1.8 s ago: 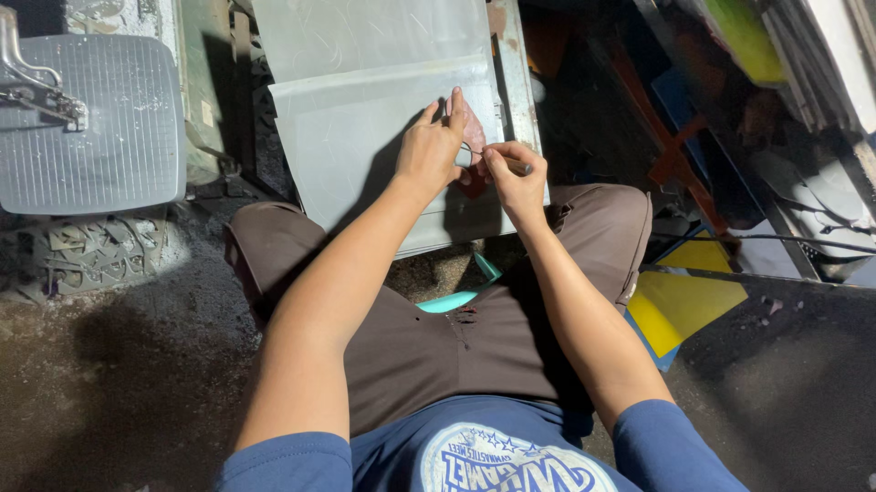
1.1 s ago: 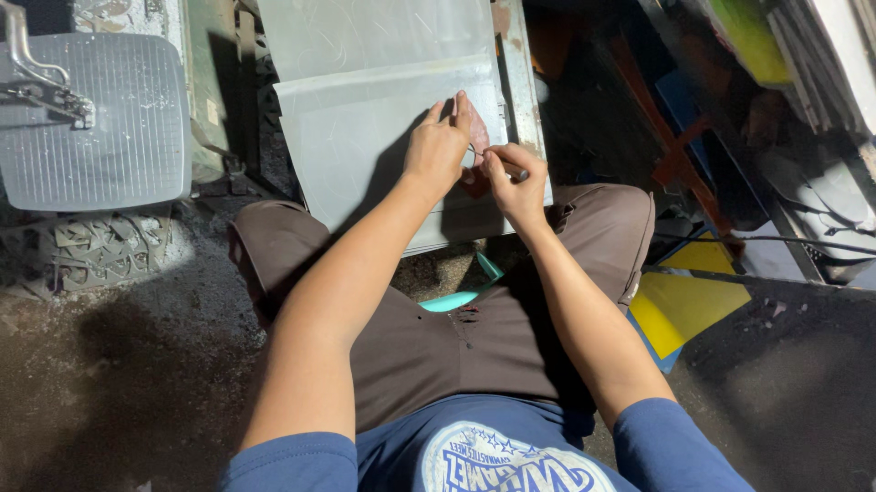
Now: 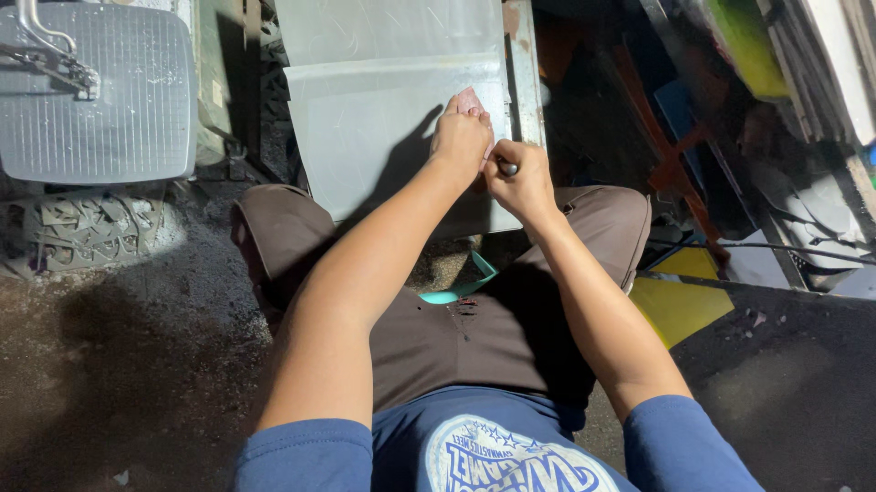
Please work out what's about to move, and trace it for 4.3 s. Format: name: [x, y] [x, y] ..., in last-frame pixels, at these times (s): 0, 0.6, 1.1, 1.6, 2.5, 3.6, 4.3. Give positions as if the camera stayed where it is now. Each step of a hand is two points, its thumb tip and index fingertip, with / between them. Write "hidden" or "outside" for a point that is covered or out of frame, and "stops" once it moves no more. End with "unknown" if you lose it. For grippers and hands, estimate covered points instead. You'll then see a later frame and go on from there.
orange curved template: [486, 135] [481, 125] [483, 124] [483, 131] [417, 132] [439, 119] [568, 99]
wooden-handled scribe: [506, 167] [497, 179] [497, 169] [495, 170] [549, 142] [545, 142] [595, 124]
left hand: [475, 140]/[483, 113] [477, 136]/[481, 111] [463, 171]/[479, 115] [473, 153]/[488, 105] [392, 170]/[413, 117] [423, 152]/[413, 137] [449, 138]/[454, 121]
right hand: [492, 161]/[497, 165] [484, 170]/[492, 172] [482, 166]/[481, 170] [478, 165]/[474, 171] [529, 142]/[540, 120] [528, 130]/[533, 116] [577, 115]/[590, 100]

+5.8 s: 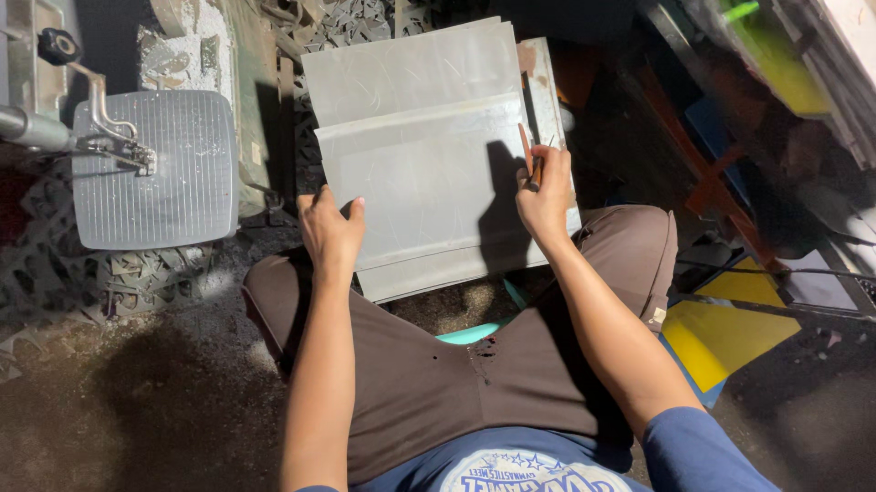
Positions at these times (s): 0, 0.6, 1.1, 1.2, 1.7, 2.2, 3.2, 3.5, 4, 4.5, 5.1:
orange curved template: [528, 156] [552, 186] [529, 197] [533, 193] [542, 164] [541, 164] [526, 85] [522, 77] [494, 103] [511, 110] [531, 118]
wooden-handled scribe: [539, 167] [563, 212] [541, 215] [545, 212] [551, 186] [553, 185] [533, 97] [532, 96] [507, 124] [523, 129] [542, 135]
stack of gray metal sheets: [431, 194] [449, 221] [443, 226] [442, 224] [442, 212] [437, 212] [461, 234] stops
left hand: [361, 201]/[331, 188] [381, 256]/[348, 229] [376, 250]/[344, 229] [376, 253]/[342, 229] [373, 219]/[340, 195] [372, 222]/[328, 203] [361, 139]/[324, 123] [362, 139]/[328, 123] [430, 126]/[429, 111] outside outside
right hand: [525, 172]/[537, 153] [549, 204]/[559, 186] [528, 214]/[537, 195] [530, 212]/[540, 193] [536, 183]/[545, 170] [536, 180]/[544, 169] [520, 92]/[529, 81] [518, 94]/[525, 85] [510, 139]/[508, 103] [500, 178]/[500, 137] [542, 147]/[545, 123]

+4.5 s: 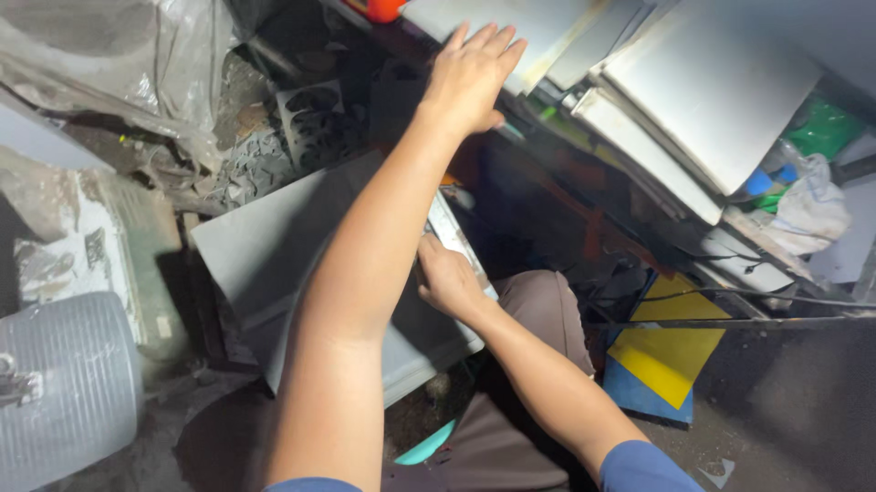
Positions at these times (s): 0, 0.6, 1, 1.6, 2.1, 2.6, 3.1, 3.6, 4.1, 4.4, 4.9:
orange curved template: [416, 220] [435, 224] [538, 195] [505, 226] [483, 244] [471, 232] [470, 233] [474, 225] [498, 222] [539, 225] [513, 230]
wooden-handled scribe: [430, 234] [448, 236] [554, 190] [530, 231] [501, 243] [485, 240] [485, 238] [493, 236] [517, 237] [547, 238] [526, 240]
metal sheet with yellow-stained edge: [513, 21] [529, 36] [427, 206] [394, 288] [388, 298] [391, 302] [389, 305] [387, 294] [374, 283] [366, 261] [366, 271]
left hand: [498, 110]/[524, 36] [493, 82]/[508, 64] [332, 280]/[351, 266] [303, 353]/[325, 328] [333, 332]/[307, 320] [332, 332]/[302, 309] [307, 311]/[278, 294] [300, 303]/[275, 286] [285, 297]/[268, 273] [275, 332]/[272, 334] [284, 339]/[279, 345]
right hand: [423, 278]/[413, 244] [451, 245]/[447, 226] [520, 194]/[512, 197] [500, 246]/[507, 237] [496, 259]/[494, 246] [479, 243]/[481, 235] [476, 243]/[478, 235] [475, 237]/[479, 232] [485, 232]/[494, 223] [518, 230]/[504, 229] [493, 236]/[500, 224]

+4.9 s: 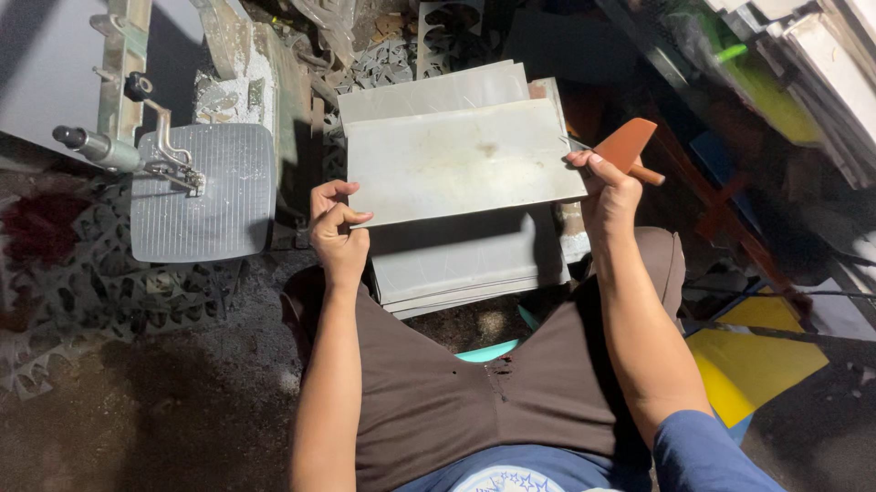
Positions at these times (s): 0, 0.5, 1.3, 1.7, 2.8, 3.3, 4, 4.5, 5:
orange curved template: [616, 153] [613, 160] [597, 165] [597, 166] [586, 167] [581, 168] [602, 163] [680, 140] [636, 167]
wooden-handled scribe: [627, 165] [640, 154] [623, 157] [623, 158] [606, 159] [600, 161] [628, 158] [684, 149] [664, 167]
metal sheet with yellow-stained edge: [463, 161] [460, 198] [455, 202] [455, 203] [450, 211] [453, 213] [453, 188] [495, 183] [533, 72]
left hand: [365, 217]/[363, 219] [351, 166]/[348, 155] [351, 172]/[351, 164] [353, 174]/[353, 166] [368, 194]/[354, 181] [369, 196]/[349, 181] [347, 177]/[359, 178] [348, 199]/[380, 200] [365, 142]/[379, 124]
right hand: [592, 156]/[603, 145] [606, 147]/[591, 137] [588, 155]/[576, 146] [589, 157]/[575, 150] [575, 166]/[574, 158] [571, 168]/[573, 155] [593, 155]/[584, 144] [660, 153]/[658, 144] [629, 159]/[625, 165]

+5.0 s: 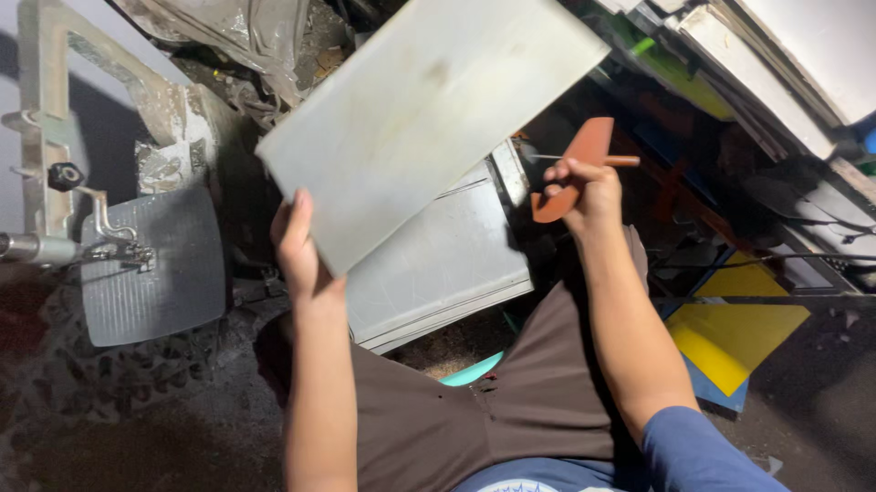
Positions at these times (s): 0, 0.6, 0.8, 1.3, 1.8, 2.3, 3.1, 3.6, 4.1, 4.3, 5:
orange curved template: [579, 164] [548, 181] [543, 180] [543, 180] [543, 175] [553, 177] [541, 168] [572, 146] [554, 154] [551, 157] [456, 198]
wooden-handled scribe: [605, 160] [569, 170] [565, 167] [566, 166] [565, 162] [580, 168] [566, 166] [581, 153] [579, 154] [575, 154] [485, 197]
metal sheet with yellow-stained edge: [427, 112] outside outside outside hidden hidden hidden hidden hidden hidden hidden
plain gray metal sheet: hidden outside outside outside [452, 106] [397, 154] [415, 234] [430, 242] [401, 201] stops
left hand: [299, 196]/[314, 175] [591, 1]/outside [598, 38]/outside outside [361, 189]/[365, 200] [280, 226]/[280, 222] [252, 268]/[304, 275] [345, 242]/[349, 253] [325, 204]/[315, 204] [331, 218]/[308, 221] [363, 216]/[343, 201]
right hand: [571, 157]/[568, 164] [537, 177]/[534, 174] [531, 177]/[531, 173] [533, 177]/[534, 172] [533, 175]/[528, 173] [547, 169]/[537, 171] [537, 165]/[530, 158] [551, 148]/[548, 138] [544, 152]/[527, 150] [539, 155]/[528, 151] [454, 211]/[458, 202]

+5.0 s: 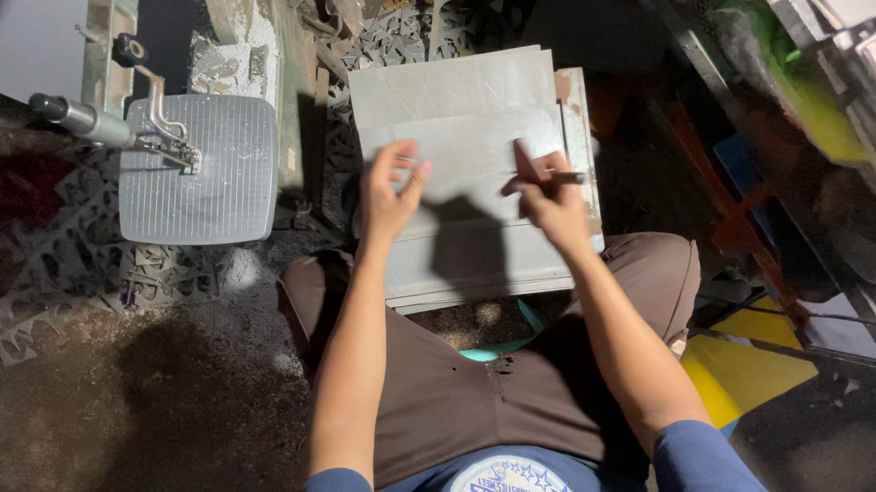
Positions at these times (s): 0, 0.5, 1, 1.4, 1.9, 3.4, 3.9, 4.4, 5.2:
orange curved template: [530, 171] [386, 181] [476, 158] [525, 153] [539, 156] [545, 162] stops
wooden-handled scribe: [561, 178] [448, 199] [518, 216] [655, 167] [644, 159] [636, 131] [633, 134] [603, 123] [602, 124]
left hand: [427, 165]/[408, 144] [367, 153]/[386, 150] [451, 123]/[449, 144] [529, 109]/[512, 122] [531, 197]/[536, 126] [537, 201]/[541, 128] stops
right hand: [523, 184]/[530, 176] [427, 197]/[432, 177] [494, 200]/[499, 202] [636, 138]/[618, 151] [614, 134]/[617, 146] [612, 123]/[615, 120] [608, 125]/[611, 121] [584, 112]/[582, 117] [581, 112]/[578, 116]

